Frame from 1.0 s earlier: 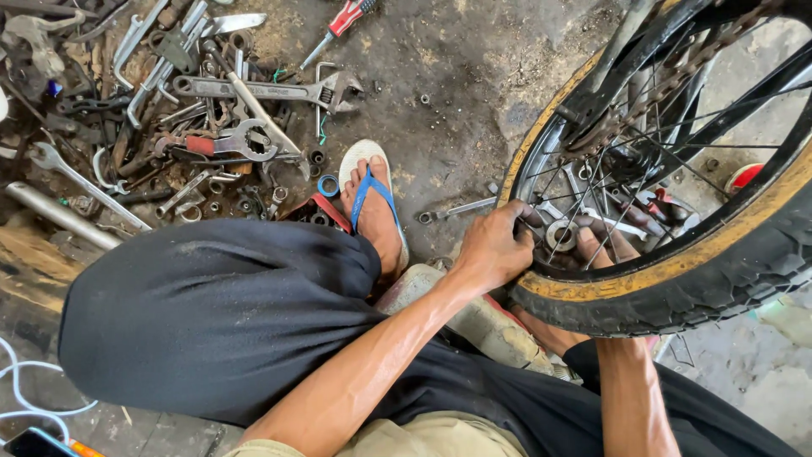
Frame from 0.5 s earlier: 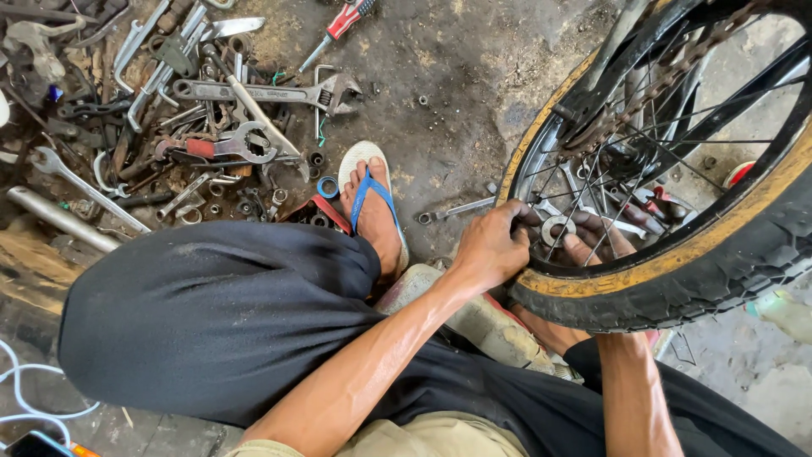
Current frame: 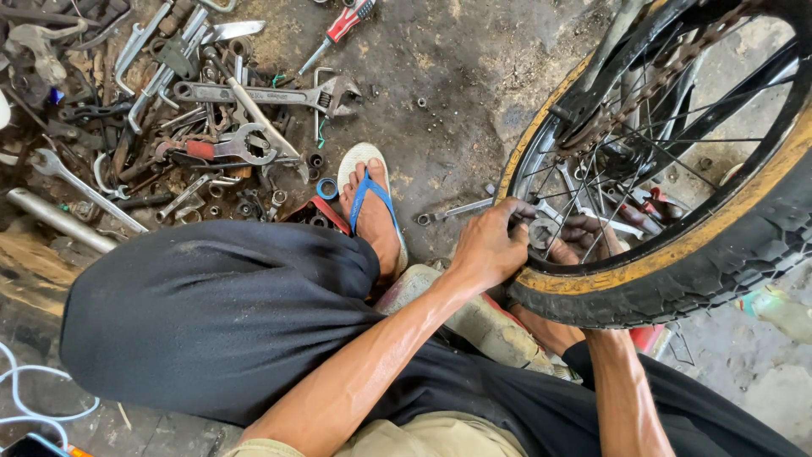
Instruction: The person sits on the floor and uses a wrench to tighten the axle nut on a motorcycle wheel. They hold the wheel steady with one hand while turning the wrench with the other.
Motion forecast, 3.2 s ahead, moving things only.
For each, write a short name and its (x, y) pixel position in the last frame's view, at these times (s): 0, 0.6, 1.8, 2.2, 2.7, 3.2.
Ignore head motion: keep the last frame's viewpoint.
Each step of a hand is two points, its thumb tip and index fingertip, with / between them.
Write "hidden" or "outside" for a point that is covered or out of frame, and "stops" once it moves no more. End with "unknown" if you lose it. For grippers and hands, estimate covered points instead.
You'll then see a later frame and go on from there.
round silver spoke wrench: (542, 234) (539, 232) (571, 225) (539, 230) (532, 225) (533, 225)
left hand: (525, 230)/(537, 216) (518, 238)/(525, 226) (504, 233)/(528, 206) (534, 224)/(532, 215) (524, 228)/(525, 216) (542, 237)/(531, 213)
right hand: (553, 233)/(573, 217) (561, 233)/(558, 223) (573, 227)/(568, 221) (535, 231)/(546, 219) (535, 231)/(534, 227) (535, 225)/(535, 225)

